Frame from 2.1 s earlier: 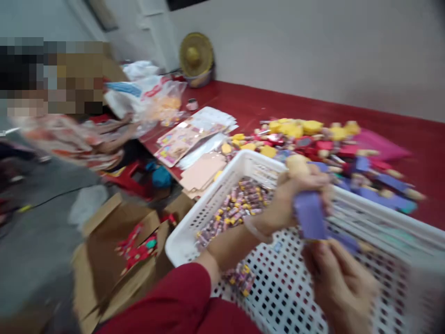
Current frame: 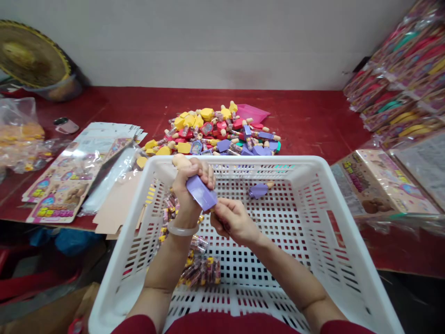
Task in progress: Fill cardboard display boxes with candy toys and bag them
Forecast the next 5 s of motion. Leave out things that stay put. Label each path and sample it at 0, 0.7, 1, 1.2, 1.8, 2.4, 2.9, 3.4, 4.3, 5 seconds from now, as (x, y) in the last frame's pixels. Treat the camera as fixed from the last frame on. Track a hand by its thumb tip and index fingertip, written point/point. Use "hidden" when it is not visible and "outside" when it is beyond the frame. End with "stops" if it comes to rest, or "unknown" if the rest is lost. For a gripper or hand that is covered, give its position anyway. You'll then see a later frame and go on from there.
purple popsicle-shaped toy: (202, 193) (210, 165) (215, 204) (221, 242) (223, 237) (225, 256) (232, 258) (220, 239) (214, 228) (214, 227)
clear candy tube with yellow cap: hidden (235, 192) (233, 206) (241, 240) (252, 236) (245, 254) (246, 263) (241, 240) (240, 226) (242, 221)
left hand: (201, 166)/(199, 178) (189, 131)/(175, 119) (221, 220)/(215, 203) (228, 257)/(223, 241) (227, 242)/(227, 238) (235, 255)/(226, 265) (228, 266)/(231, 256) (225, 250)/(221, 242) (221, 234)/(217, 230) (221, 232)/(221, 233)
right hand: (214, 202)/(206, 217) (233, 178)/(222, 194) (223, 226)/(229, 219) (237, 254)/(244, 250) (241, 240)/(253, 241) (246, 241)/(248, 251) (243, 275)/(249, 276) (233, 244)/(240, 252) (242, 231)/(238, 223) (245, 223)/(245, 216)

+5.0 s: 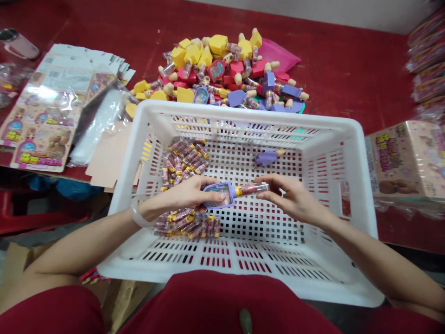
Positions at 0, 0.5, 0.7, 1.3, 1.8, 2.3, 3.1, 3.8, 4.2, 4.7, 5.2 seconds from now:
purple popsicle-shaped toy: (267, 158) (267, 158) (267, 158) (267, 158) (267, 158) (267, 158) (267, 158) (267, 158) (267, 158) (267, 158) (212, 150)
left hand: (230, 199)/(226, 199) (229, 198)/(226, 193) (229, 198)/(226, 194) (230, 201)/(226, 197) (227, 201)/(226, 186) (226, 203)/(224, 198) (221, 203)/(225, 179) (224, 201)/(226, 185) (225, 199)/(223, 175) (207, 163)/(193, 130) (214, 170)/(209, 146)
right hand: (258, 192)/(255, 184) (258, 195)/(255, 180) (261, 189)/(256, 180) (258, 185)/(271, 197) (258, 180)/(269, 197) (263, 179)/(269, 194) (258, 175)/(267, 195) (261, 177)/(261, 186) (258, 174)/(268, 193) (264, 141)/(262, 143) (214, 153)/(211, 149)

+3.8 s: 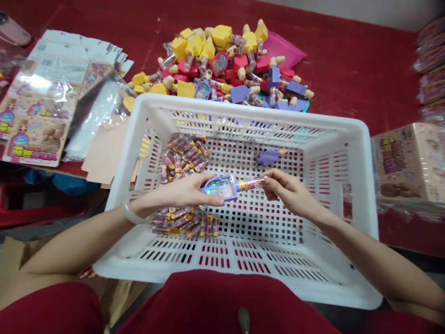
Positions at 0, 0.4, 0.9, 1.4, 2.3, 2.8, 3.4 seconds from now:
purple popsicle-shaped toy: (268, 158) (268, 158) (268, 158) (204, 150) (227, 192) (228, 215) (230, 215)
clear candy tube with yellow cap: hidden hidden hidden hidden (249, 189) (247, 200) (245, 213)
left hand: (225, 201)/(227, 184) (225, 199)/(223, 174) (208, 161)/(194, 126) (215, 170)/(209, 143) (229, 207)/(224, 194) (235, 224)/(227, 222) (223, 220)/(227, 210)
right hand: (263, 178)/(263, 187) (260, 175)/(270, 194) (267, 140)/(264, 142) (215, 152)/(211, 147) (243, 192)/(247, 193) (250, 203)/(250, 208) (244, 222)/(247, 225)

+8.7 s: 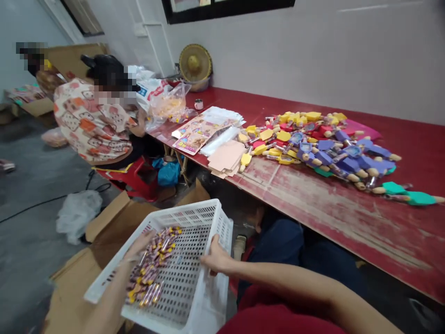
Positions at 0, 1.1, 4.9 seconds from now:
white plastic basket: (167, 264) (166, 249) (309, 173)
left hand: (166, 226)/(166, 229) (172, 226)/(166, 224) outside
right hand: (199, 259)/(206, 242) (252, 233)/(249, 234) unknown

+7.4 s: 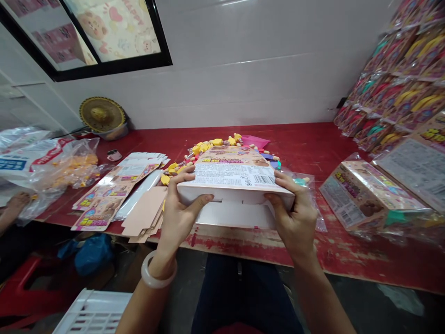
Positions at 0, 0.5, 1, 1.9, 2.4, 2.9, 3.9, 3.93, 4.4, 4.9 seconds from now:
printed cardboard display box: (234, 187) (231, 186) (237, 159) stops
pink cardboard insert: hidden hidden (145, 209) (145, 209) (144, 191) (228, 227) (237, 236) (237, 237) (231, 234) (244, 235)
left hand: (211, 193)/(193, 179) (209, 193)/(192, 178) (259, 252)/(267, 236) (189, 211)/(189, 204) (147, 211)/(144, 206) (217, 228)/(203, 215) (228, 233)/(232, 245) (229, 233)/(234, 243) (223, 232)/(228, 245) (231, 247)/(229, 258)
right hand: (269, 194)/(276, 181) (250, 197)/(272, 176) (288, 204)/(284, 199) (237, 234)/(236, 221) (230, 231)/(231, 220) (235, 223)/(232, 222) (241, 218)/(243, 215) (241, 217)/(243, 216) (240, 224)/(238, 216) unknown

